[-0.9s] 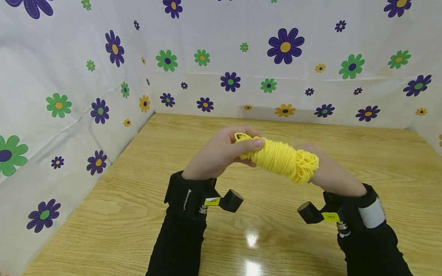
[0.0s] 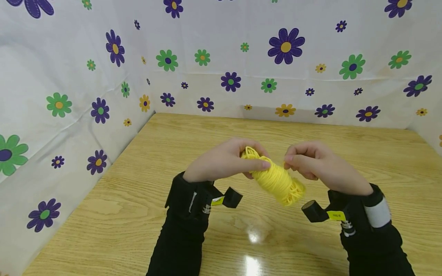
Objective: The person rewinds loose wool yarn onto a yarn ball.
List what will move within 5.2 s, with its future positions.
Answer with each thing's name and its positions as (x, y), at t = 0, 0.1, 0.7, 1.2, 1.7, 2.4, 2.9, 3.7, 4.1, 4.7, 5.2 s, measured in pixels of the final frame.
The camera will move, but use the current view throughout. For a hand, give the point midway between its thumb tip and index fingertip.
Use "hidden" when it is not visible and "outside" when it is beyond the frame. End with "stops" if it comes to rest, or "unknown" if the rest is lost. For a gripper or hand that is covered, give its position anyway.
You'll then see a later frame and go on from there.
yellow yarn ball: (275, 177) (273, 174) (266, 152) (269, 135) (271, 125) (276, 133) (273, 132) (274, 137) (276, 139) (278, 149) (274, 164)
left hand: (259, 162) (258, 160) (253, 141) (252, 128) (250, 122) (260, 130) (258, 126) (261, 136) (267, 139) (265, 145) (263, 160)
right hand: (277, 161) (277, 160) (271, 158) (271, 148) (270, 143) (274, 143) (273, 144) (276, 138) (272, 139) (271, 146) (269, 158)

